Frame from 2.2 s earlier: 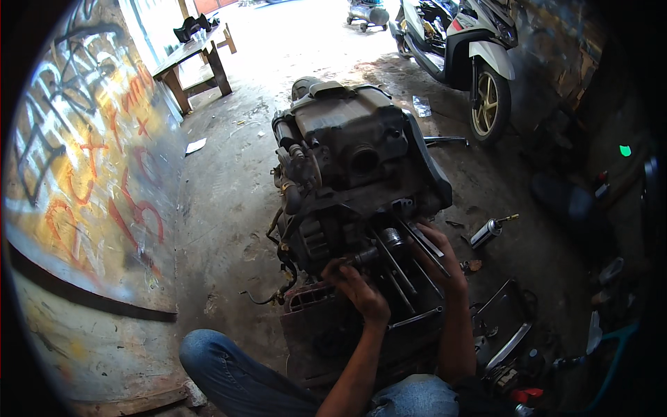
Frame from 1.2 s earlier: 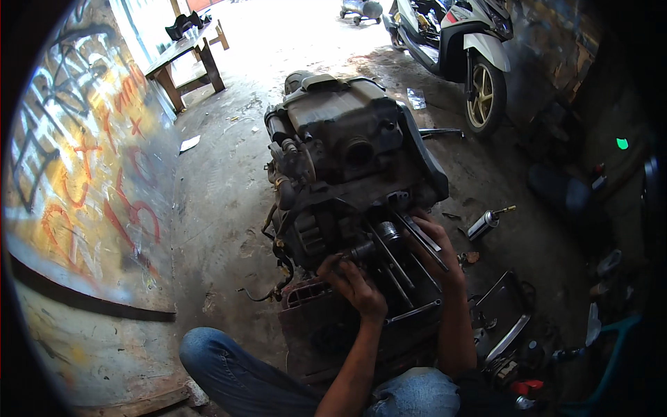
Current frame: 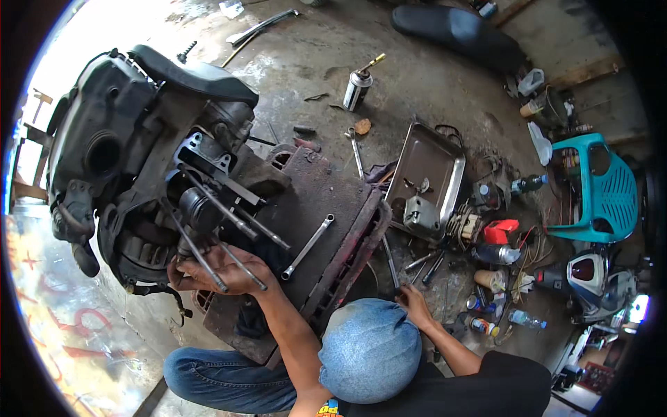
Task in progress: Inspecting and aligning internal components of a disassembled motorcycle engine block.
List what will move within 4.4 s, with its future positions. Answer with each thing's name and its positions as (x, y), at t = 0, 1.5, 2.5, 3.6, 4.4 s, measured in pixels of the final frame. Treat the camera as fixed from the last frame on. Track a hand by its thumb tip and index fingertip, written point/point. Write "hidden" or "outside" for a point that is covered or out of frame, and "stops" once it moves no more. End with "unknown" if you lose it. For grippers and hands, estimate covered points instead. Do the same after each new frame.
dark cylindrical metal socket tool: (191, 244) (192, 241) (195, 237) (201, 232) (217, 218)
thin steel rod tool: (391, 263) (383, 249) (269, 145) (255, 142) (274, 131)
left hand: (185, 265)/(174, 254) (191, 260)/(182, 256) (190, 263)/(176, 238) (190, 263)/(190, 231) (221, 236)/(203, 228)
right hand: (398, 293)/(398, 284) (400, 251)/(409, 241) (291, 138)/(280, 125) (273, 128)/(256, 123) (283, 124)/(270, 120)

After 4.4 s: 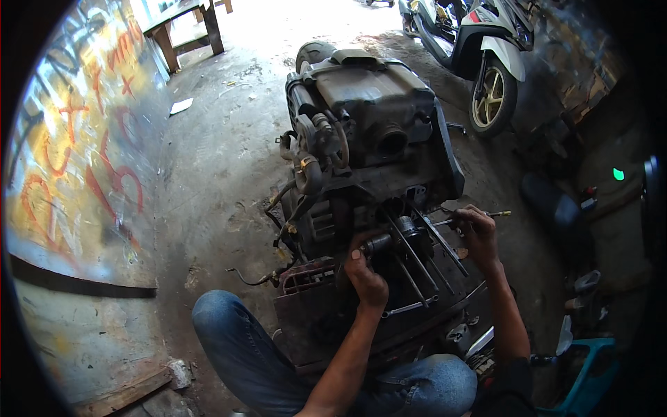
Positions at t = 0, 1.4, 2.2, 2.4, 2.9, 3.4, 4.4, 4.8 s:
silver offset ring wrench: (410, 306) (410, 306) (409, 308) (412, 311) (377, 286) (364, 287) (358, 288) (351, 287)
thin steel rod tool: (446, 222) (444, 229) (424, 303) (417, 303) (377, 293) (358, 292) (448, 250) (425, 237)
left hand: (367, 257)/(359, 240) (360, 250)/(386, 237) (346, 247)/(376, 229) (341, 250)/(376, 231) (336, 248)/(378, 230) (337, 241)/(375, 231) (342, 241)/(367, 232) (337, 238)/(362, 231)
right hand: (457, 223)/(453, 215) (444, 236)/(443, 239) (425, 310)/(429, 294) (418, 316)/(423, 305) (396, 301)/(389, 317) (378, 307)/(367, 319) (453, 254)/(453, 244) (429, 250)/(429, 233)

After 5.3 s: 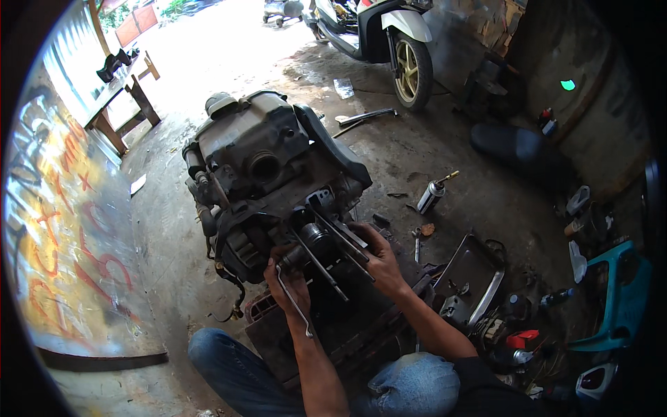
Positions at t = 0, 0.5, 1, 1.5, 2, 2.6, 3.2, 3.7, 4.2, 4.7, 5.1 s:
thin steel rod tool: (352, 234) hidden hidden hidden hidden hidden hidden hidden hidden (365, 213) (378, 245)
left hand: (266, 261)/(287, 246) (267, 264)/(289, 250) (272, 263)/(294, 248) (275, 259)/(299, 246) (275, 258)/(297, 243) (273, 261)/(292, 245) (268, 263)/(289, 247) (272, 262)/(295, 246) (297, 278)/(302, 246) stops
right hand: (355, 248)/(346, 228) (354, 243)/(343, 224) (359, 247)/(350, 223) (357, 246)/(351, 221) (357, 242)/(354, 221) (356, 247)/(350, 221) (360, 246)/(342, 220) (354, 249)/(347, 221) (360, 243)/(350, 219) (365, 229)/(360, 224) (386, 268)/(369, 242)

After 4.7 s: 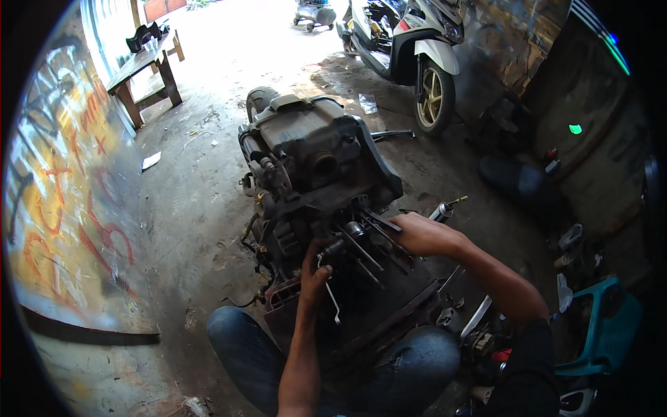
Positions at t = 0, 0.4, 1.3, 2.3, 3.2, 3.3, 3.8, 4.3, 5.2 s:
silver offset ring wrench: (328, 289) (330, 292) (327, 294) (322, 292) (310, 298) stops
dark cylindrical metal socket tool: (333, 248) (333, 249) (335, 252) (329, 248) (316, 255) stops
thin steel rod tool: (392, 220) (401, 248) (367, 200) (364, 182) (392, 245) (391, 247) (383, 246) (384, 240) (390, 238)
left hand: (329, 268)/(335, 243) (327, 269)/(334, 245) (327, 270)/(334, 245) (323, 269)/(329, 239) (312, 274)/(316, 244) (313, 274)/(316, 244) (312, 274)/(315, 245) (315, 273)/(318, 244) (317, 272)/(321, 243)
right hand: (392, 233)/(385, 229) (405, 269)/(395, 244) (355, 177)/(364, 189) (359, 183)/(366, 186) (385, 246)/(388, 237) (385, 248)/(387, 238) (380, 255)/(383, 248) (378, 252)/(385, 245) (389, 241)/(386, 234)

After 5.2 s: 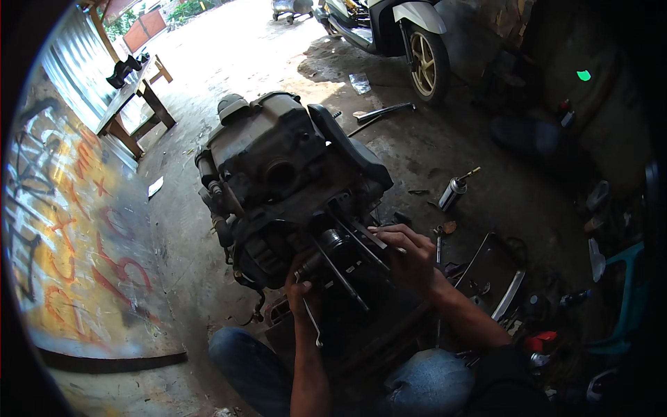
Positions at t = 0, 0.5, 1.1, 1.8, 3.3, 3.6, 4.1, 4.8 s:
thin steel rod tool: (384, 239) (388, 242) (366, 194) (379, 215) (367, 212) (365, 208) (358, 211) (335, 187)
right hand: (384, 243)/(377, 236) (386, 242)/(380, 237) (360, 208)/(363, 203) (366, 226)/(366, 218) (365, 214)/(359, 208) (357, 211)/(354, 204) (359, 223)/(359, 215) (340, 191)/(342, 194)

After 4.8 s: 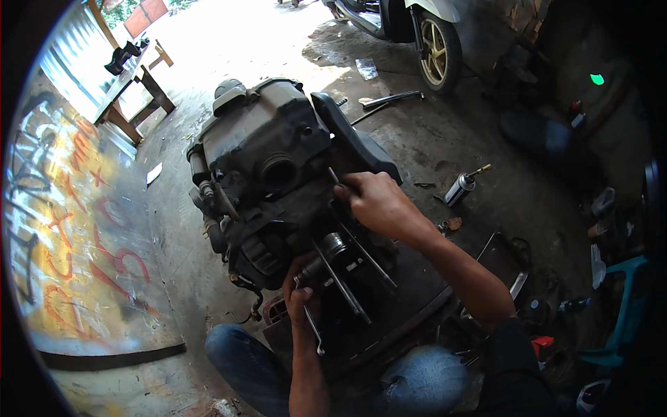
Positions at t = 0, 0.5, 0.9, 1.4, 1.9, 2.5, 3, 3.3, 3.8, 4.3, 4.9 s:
silver offset ring wrench: (310, 317) (307, 314) (308, 313) (315, 331) (298, 286) (298, 287) (298, 279) (302, 274) (304, 272) (299, 275) (298, 277)
thin steel rod tool: (339, 183) (382, 198) (380, 227) (380, 220) (382, 212) (385, 212) (387, 210) (399, 214) (423, 196) (377, 223) (369, 226)
left hand: (307, 294)/(312, 255) (307, 289)/(310, 253) (305, 281)/(305, 261) (298, 272)/(310, 270) (309, 267)/(312, 266) (314, 268)/(309, 268) (328, 270)/(313, 266) (331, 269)/(317, 262) (331, 267)/(319, 258) (325, 270)/(316, 260) (324, 272)/(315, 261)
right hand: (344, 188)/(346, 191) (389, 201)/(393, 203) (381, 239)/(379, 229) (380, 233)/(373, 222) (379, 226)/(366, 220) (383, 219)/(375, 216) (389, 219)/(376, 217) (385, 220)/(381, 210) (423, 184)/(423, 183) (371, 222)/(369, 214) (366, 227)/(360, 220)

